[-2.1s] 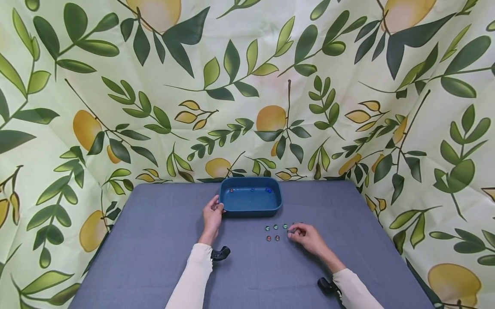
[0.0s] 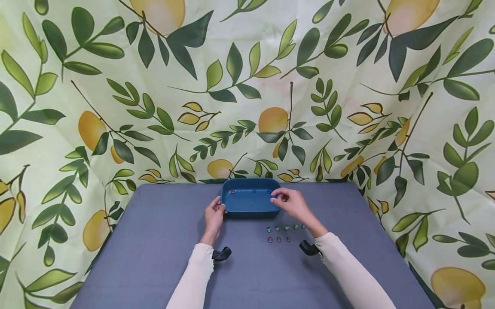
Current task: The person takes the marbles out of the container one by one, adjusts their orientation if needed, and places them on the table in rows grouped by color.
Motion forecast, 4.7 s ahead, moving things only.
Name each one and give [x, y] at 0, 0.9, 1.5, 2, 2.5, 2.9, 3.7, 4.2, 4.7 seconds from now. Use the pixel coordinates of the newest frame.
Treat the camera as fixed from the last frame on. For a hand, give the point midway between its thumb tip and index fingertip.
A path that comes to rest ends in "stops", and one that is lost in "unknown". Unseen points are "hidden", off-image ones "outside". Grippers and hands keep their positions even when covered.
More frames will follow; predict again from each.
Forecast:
right hand: [274, 199] [247, 188] [238, 191] [235, 201] [231, 210] [230, 210] [232, 206] [242, 205] [248, 198]

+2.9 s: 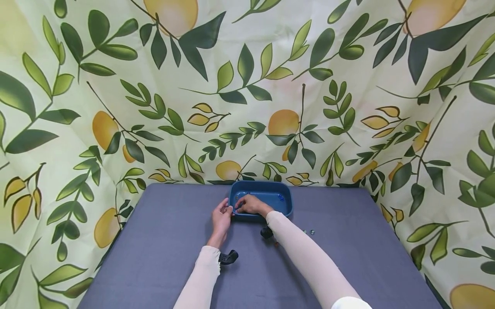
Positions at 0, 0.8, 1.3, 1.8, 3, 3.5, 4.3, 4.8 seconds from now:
right hand: [237, 212] [240, 208] [250, 207] [256, 201] [266, 188] [266, 189] [257, 193] [249, 195]

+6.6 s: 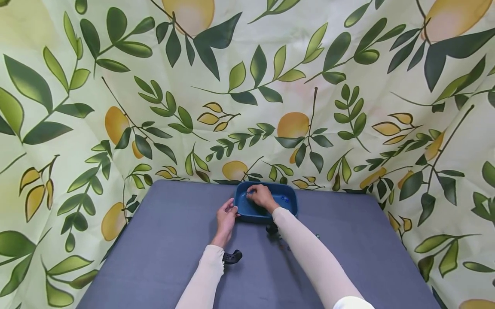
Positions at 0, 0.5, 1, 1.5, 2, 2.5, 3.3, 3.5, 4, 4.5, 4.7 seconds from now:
red glass marble: [248, 194] [250, 192] [261, 194] [277, 202] [296, 214] [308, 231] [311, 246] stops
right hand: [249, 195] [251, 193] [262, 196] [279, 205] [298, 217] [311, 234] [314, 249] [314, 250] [318, 245] [320, 219] [310, 208]

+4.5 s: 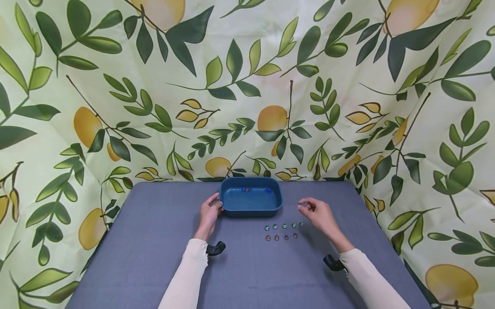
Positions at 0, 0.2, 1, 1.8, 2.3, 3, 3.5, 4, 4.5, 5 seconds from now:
red glass marble: [247, 189] [247, 189] [247, 189] [247, 189] [247, 189] [247, 189] [249, 192] [249, 192] [249, 187] [257, 187]
right hand: [302, 208] [293, 198] [264, 183] [248, 182] [248, 187] [248, 191] [248, 193] [248, 194] [251, 189] [258, 188]

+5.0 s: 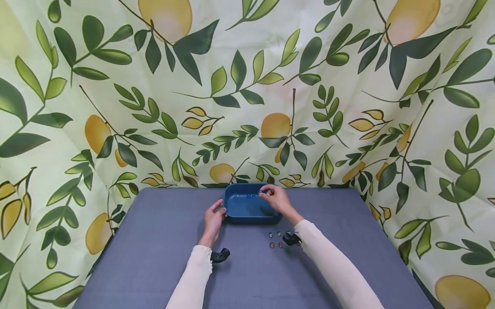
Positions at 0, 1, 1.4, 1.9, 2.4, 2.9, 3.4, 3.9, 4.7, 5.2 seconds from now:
red glass marble: [261, 192] [289, 211] [299, 220] [307, 232] [308, 239] stops
right hand: [262, 194] [292, 214] [303, 224] [311, 236] [313, 243] [311, 244] [313, 240] [311, 224] [296, 213] [281, 197]

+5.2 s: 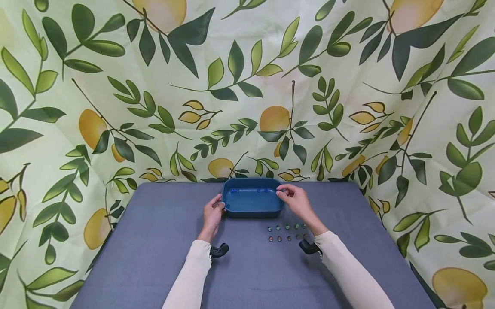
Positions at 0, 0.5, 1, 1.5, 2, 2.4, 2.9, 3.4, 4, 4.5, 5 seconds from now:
right hand: [280, 192] [265, 182] [252, 179] [237, 192] [234, 205] [233, 212] [234, 213] [233, 209] [247, 191] [254, 191] [256, 192]

